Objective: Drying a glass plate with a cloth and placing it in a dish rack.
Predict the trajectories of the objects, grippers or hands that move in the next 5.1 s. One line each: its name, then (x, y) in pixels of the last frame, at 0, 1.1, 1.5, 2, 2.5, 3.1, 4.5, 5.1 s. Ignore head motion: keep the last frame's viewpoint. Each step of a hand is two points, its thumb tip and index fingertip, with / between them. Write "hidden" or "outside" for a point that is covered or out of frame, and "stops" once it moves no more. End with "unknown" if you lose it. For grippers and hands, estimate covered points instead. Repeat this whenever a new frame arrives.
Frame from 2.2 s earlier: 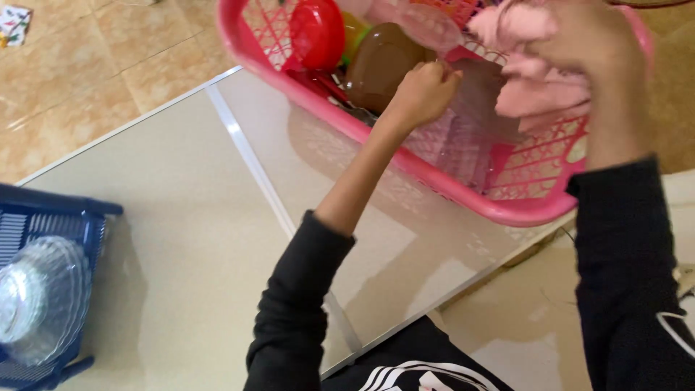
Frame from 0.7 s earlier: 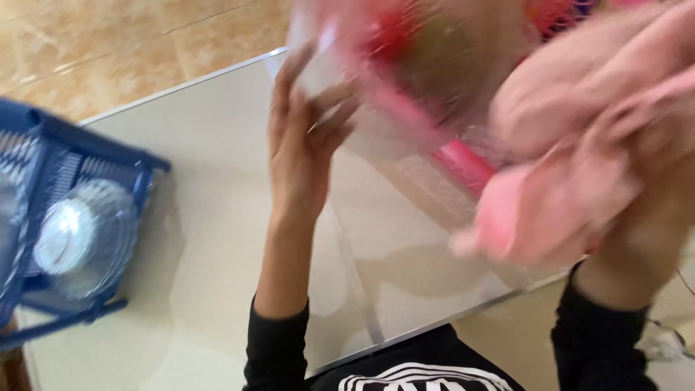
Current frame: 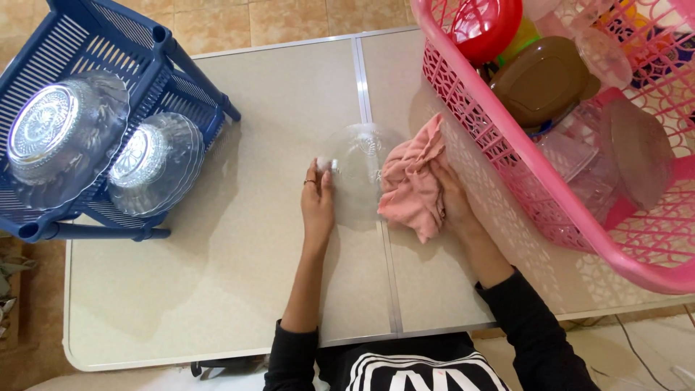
pink cloth: (414, 182) (445, 167) (376, 156) (381, 170) (396, 196) (367, 202) (388, 159) (386, 155)
left hand: (326, 172)/(325, 159) (376, 220)/(319, 164) (379, 224)/(323, 166) (378, 225)/(323, 166) (373, 229)/(323, 167) stops
right hand: (435, 158)/(420, 148) (446, 161)/(471, 140) (372, 192)/(373, 152) (384, 180)/(376, 154) (393, 224)/(401, 187) (357, 234)/(357, 209) (361, 159)/(351, 119) (360, 149)/(364, 139)

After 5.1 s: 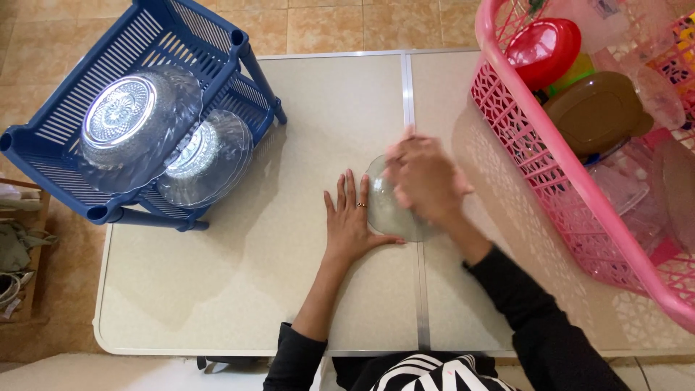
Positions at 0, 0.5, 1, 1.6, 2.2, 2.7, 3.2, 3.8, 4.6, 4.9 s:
pink cloth: (421, 168) (429, 202) (425, 225) (407, 196) (429, 179) (424, 201) (449, 214) (410, 217) (406, 212) (450, 209)
right hand: (397, 160)/(400, 151) (415, 191)/(421, 158) (411, 239)/(408, 215) (381, 218)/(370, 180) (412, 161)/(424, 155) (409, 193)/(413, 168) (432, 216)/(438, 189) (400, 246)/(399, 213) (396, 227)/(382, 204) (449, 194)/(448, 167)

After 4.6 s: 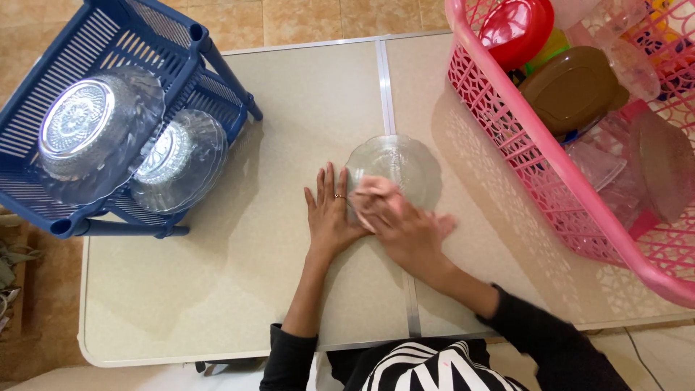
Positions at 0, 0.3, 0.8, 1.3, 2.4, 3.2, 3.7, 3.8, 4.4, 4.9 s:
pink cloth: (389, 204) (432, 198) (387, 176) (419, 182) (403, 206) (412, 212) (386, 174) (381, 188) (395, 196) (408, 174)
right hand: (380, 220)/(364, 198) (431, 183)/(427, 157) (357, 189)/(355, 167) (405, 174)/(405, 149) (388, 231)/(388, 197) (387, 238)/(400, 193) (354, 176)/(365, 134) (354, 209)/(348, 171) (384, 202)/(382, 160) (402, 136)/(411, 118)

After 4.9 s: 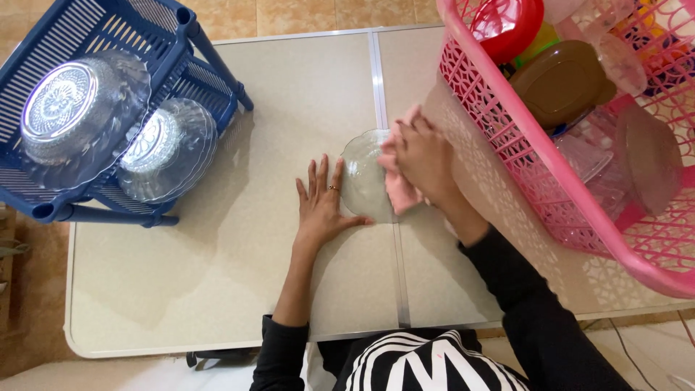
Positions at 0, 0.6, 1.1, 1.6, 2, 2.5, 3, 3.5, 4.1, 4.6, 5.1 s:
pink cloth: (401, 165) (424, 184) (379, 190) (396, 156) (387, 196) (394, 150) (419, 190) (392, 150) (377, 158) (370, 171) (364, 165)
clear glass plate: (387, 176) (387, 176) (387, 176) (387, 176) (387, 176) (387, 176) (383, 179) (385, 167) (388, 169) (387, 165) (378, 162)
left hand: (372, 232)/(338, 160) (373, 230)/(338, 159) (368, 225)/(338, 160) (372, 234)/(337, 161) (370, 230)/(336, 161) (373, 233)/(336, 161) (368, 195)/(335, 155) (338, 173)/(356, 153) (342, 176)/(360, 162) (335, 179)/(354, 166) (323, 174)/(344, 157)
right hand: (394, 127)/(403, 110) (422, 165)/(422, 141) (367, 208)/(348, 188) (379, 136)/(384, 123) (382, 227)/(367, 189) (374, 150)/(371, 123) (412, 180)/(421, 147) (401, 127)/(399, 113) (375, 186)/(424, 132) (360, 218)/(378, 160) (367, 207)/(375, 164)

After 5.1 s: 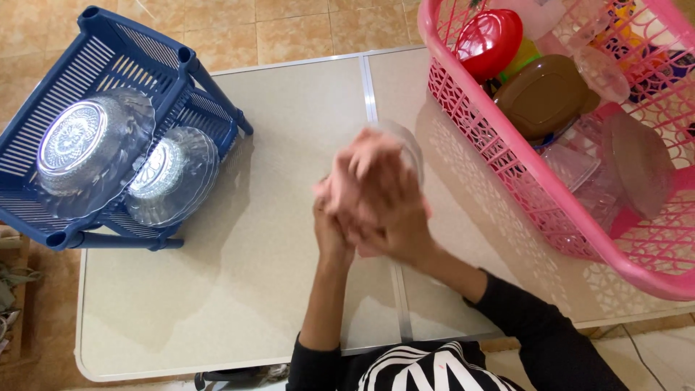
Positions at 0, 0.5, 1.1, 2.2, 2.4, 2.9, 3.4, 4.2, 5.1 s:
pink cloth: (364, 176) (366, 173) (392, 194) (411, 185) (429, 190) (417, 204) (410, 213) (425, 212) (401, 205)
clear glass plate: (378, 174) (379, 182) (373, 205) (377, 182) (383, 205) (382, 189) (378, 184) (389, 222) (375, 165)
left hand: (326, 186)/(346, 170) (345, 194)/(367, 189) (342, 192)/(357, 192) (314, 196)/(329, 182) (313, 179)/(342, 178) (320, 194)/(333, 176) (315, 189)/(330, 181) (341, 199)/(368, 192) (325, 196)/(346, 169)
right hand: (369, 216)/(374, 175) (357, 217)/(369, 160) (378, 185)/(375, 167) (424, 161)/(409, 156) (437, 163)/(423, 164) (434, 183)/(419, 176) (432, 194)/(416, 184) (430, 189)/(418, 193) (424, 189)/(412, 179)

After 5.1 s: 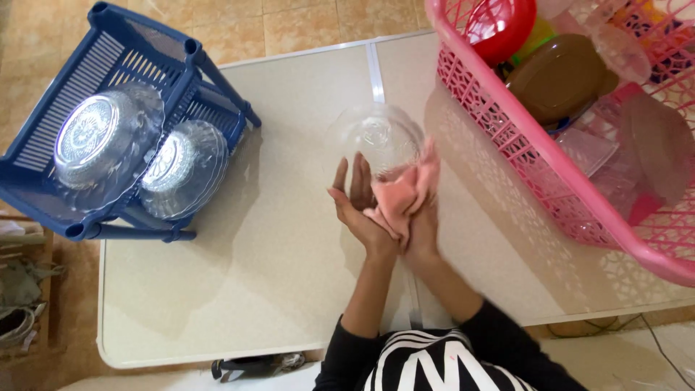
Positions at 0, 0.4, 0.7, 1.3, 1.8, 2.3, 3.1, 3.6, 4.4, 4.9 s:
pink cloth: (404, 195) (422, 153) (389, 191) (409, 171) (397, 178) (368, 190) (429, 173) (417, 145) (422, 162) (423, 170)
clear glass plate: (377, 155) (409, 196) (378, 159) (381, 173) (375, 170) (386, 168) (384, 176) (379, 186) (386, 195) (385, 193)
left hand: (326, 188)/(347, 160) (353, 198)/(379, 183) (315, 184)/(343, 159) (322, 185)/(352, 168) (316, 188)/(345, 168) (330, 181)/(350, 162) (331, 182)/(344, 165) (342, 182)/(354, 166) (351, 180)/(361, 172) (347, 187)/(367, 170)
right hand: (427, 179)/(416, 170) (418, 132)/(416, 124) (376, 209)/(381, 170) (401, 178)/(416, 141) (388, 215)/(399, 169) (365, 233)/(362, 191) (432, 165)/(432, 150) (412, 154)/(411, 133) (421, 167)/(422, 148) (429, 169)/(428, 162)

